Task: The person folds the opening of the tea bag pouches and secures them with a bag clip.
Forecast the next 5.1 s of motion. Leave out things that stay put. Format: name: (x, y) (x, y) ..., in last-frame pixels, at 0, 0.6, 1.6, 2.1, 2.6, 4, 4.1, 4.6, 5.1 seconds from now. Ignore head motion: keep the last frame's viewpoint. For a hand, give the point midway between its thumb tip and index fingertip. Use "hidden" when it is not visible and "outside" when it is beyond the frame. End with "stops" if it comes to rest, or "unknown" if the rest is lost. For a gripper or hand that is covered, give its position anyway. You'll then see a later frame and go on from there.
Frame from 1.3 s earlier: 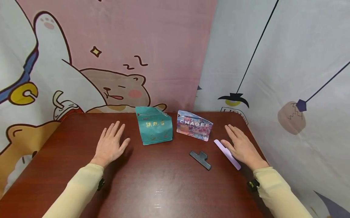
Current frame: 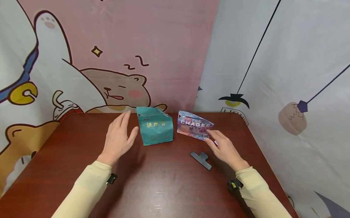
left hand: (136, 119) (145, 111) (163, 108) (166, 110) (167, 112) (168, 115) stops
right hand: (211, 136) (198, 132) (186, 124) (180, 121) (176, 118) (171, 118) (172, 117) stops

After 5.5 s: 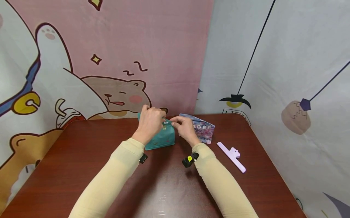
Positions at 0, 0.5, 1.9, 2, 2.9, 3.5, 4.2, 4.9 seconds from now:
right hand: (174, 122) (175, 122) (168, 120) (168, 120) (168, 120) (168, 120) (173, 122) (181, 126)

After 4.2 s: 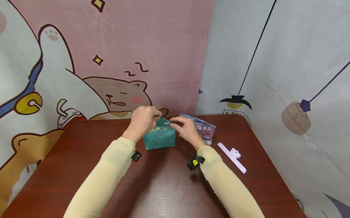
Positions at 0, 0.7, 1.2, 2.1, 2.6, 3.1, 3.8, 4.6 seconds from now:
right hand: (174, 123) (182, 127) (190, 131) (199, 140) (203, 146) (205, 151) (209, 158) (208, 158)

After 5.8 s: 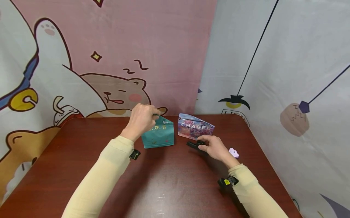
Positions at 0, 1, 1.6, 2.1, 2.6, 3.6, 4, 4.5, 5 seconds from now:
black bag clip: (197, 147) (192, 138) (189, 134) (187, 131) (186, 128) (181, 125) stops
right hand: (202, 143) (197, 134) (195, 130) (193, 129) (192, 126) (187, 123) stops

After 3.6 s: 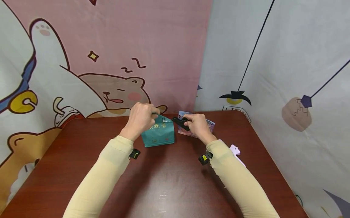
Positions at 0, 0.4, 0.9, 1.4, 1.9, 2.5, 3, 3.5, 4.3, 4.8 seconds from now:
right hand: (187, 120) (186, 121) (186, 121) (186, 120) (185, 122) (183, 121) (183, 121) (182, 120) stops

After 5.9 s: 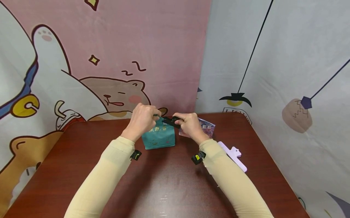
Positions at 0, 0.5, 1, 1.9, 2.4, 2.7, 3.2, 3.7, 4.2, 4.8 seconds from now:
black bag clip: (172, 122) (170, 121) (169, 120) (168, 119) stops
right hand: (177, 120) (176, 119) (174, 118) (173, 116) (173, 116) (172, 116) (171, 115) (171, 115) (171, 115) (180, 116)

